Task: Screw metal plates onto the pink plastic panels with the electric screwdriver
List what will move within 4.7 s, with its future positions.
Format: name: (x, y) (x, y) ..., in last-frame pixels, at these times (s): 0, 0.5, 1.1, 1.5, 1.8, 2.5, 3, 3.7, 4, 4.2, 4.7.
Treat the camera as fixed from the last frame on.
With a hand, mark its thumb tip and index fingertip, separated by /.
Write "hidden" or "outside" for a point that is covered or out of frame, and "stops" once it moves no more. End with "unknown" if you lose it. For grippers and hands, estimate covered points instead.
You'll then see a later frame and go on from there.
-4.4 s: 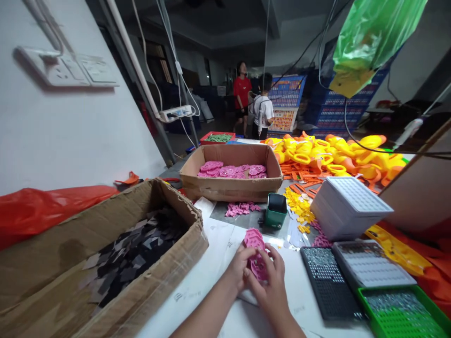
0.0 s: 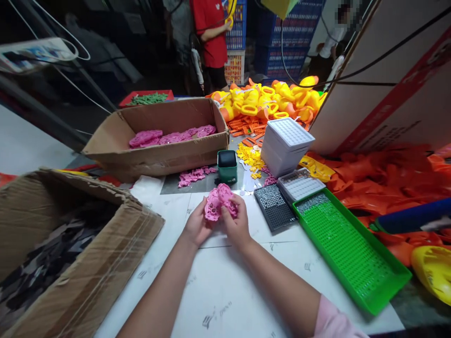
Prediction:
pink plastic panels: (220, 202) (204, 216) (219, 203) (219, 202) (218, 204) (214, 206) (218, 204) (216, 204) (216, 204) (218, 203) (220, 207)
left hand: (209, 198)/(219, 193) (203, 201)/(212, 208) (207, 202)/(218, 202) (212, 202)/(217, 197) (213, 204)/(216, 194) (203, 195)/(212, 193) (207, 196)/(214, 193) (209, 200)/(212, 195) (209, 200)/(213, 196) (211, 201)/(215, 197) (212, 201)/(217, 197)
right hand: (224, 209)/(228, 200) (208, 227)/(208, 216) (221, 210)/(223, 202) (221, 210)/(223, 202) (217, 214)/(221, 202) (230, 206)/(230, 197) (222, 208)/(229, 196) (219, 211)/(220, 200) stops

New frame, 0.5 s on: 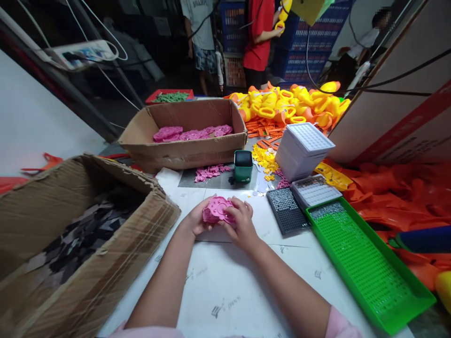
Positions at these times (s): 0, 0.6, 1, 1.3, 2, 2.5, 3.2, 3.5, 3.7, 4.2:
pink plastic panels: (218, 210) (233, 200) (233, 199) (232, 200) (228, 202) (231, 201) (230, 200) (230, 200) (232, 200) (233, 204)
left hand: (216, 196)/(225, 204) (223, 197)/(232, 198) (227, 198)/(231, 194) (229, 199)/(231, 191) (219, 191)/(227, 190) (222, 192)/(228, 190) (225, 196)/(227, 191) (225, 196)/(228, 192) (226, 197)/(229, 193) (228, 197)/(232, 194)
right hand: (222, 221)/(222, 211) (234, 206)/(236, 200) (234, 207)/(236, 199) (231, 210)/(234, 199) (243, 203)/(243, 195) (236, 205)/(243, 194) (233, 207)/(233, 197) stops

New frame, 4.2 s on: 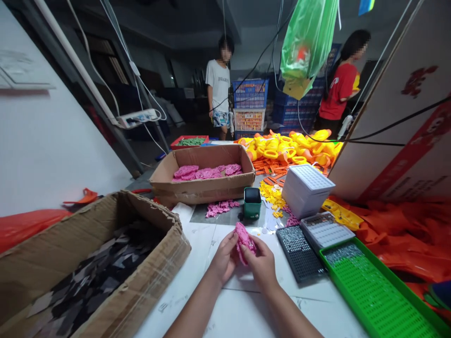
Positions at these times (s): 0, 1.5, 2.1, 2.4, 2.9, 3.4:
pink plastic panels: (245, 241) (232, 262) (233, 252) (235, 251) (235, 253) (232, 248)
left hand: (240, 234)/(243, 231) (220, 228)/(223, 226) (222, 228)/(224, 226) (225, 234)/(228, 228) (229, 241)/(233, 231) (225, 235)/(230, 232)
right hand: (243, 246)/(246, 235) (245, 270)/(235, 262) (258, 248)/(242, 244) (261, 250)/(245, 238) (236, 265)/(238, 244) (234, 264)/(232, 241)

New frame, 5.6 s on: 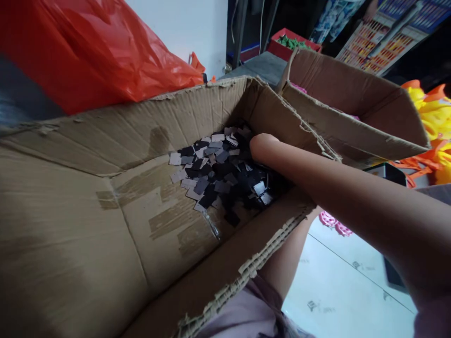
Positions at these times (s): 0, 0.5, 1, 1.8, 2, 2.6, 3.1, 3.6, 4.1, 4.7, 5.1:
bunch of dark metal plates: hidden hidden (286, 139) (377, 241) (377, 240) (372, 243) (363, 236) (377, 245) stops

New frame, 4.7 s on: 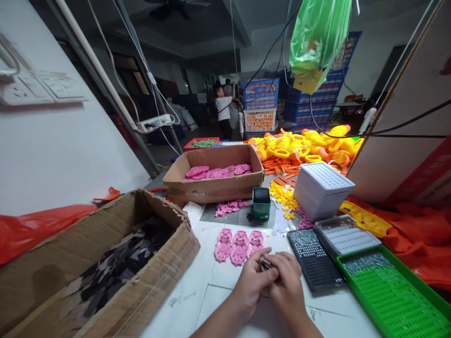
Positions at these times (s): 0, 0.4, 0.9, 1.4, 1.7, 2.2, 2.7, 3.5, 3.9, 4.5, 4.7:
bunch of dark metal plates: (267, 266) (267, 267) (267, 267) (264, 266) (267, 279) (267, 278) (272, 271) (264, 259) (267, 268) stops
left hand: (277, 270)/(270, 250) (277, 268)/(271, 250) (275, 268)/(276, 255) (269, 262)/(271, 253) (267, 285)/(274, 267) (270, 282)/(270, 252) (269, 263)/(278, 260) (277, 266)/(271, 245) (270, 274)/(271, 248) (271, 277)/(273, 253) (273, 278)/(273, 253)
right hand: (269, 273)/(264, 260) (270, 275)/(262, 258) (268, 273)/(262, 256) (266, 272)/(261, 255) (258, 313)/(257, 256) (258, 292)/(253, 269) (265, 275)/(259, 259) (262, 280)/(269, 240) (262, 285)/(258, 255) (268, 277)/(258, 256) (265, 278)/(258, 255)

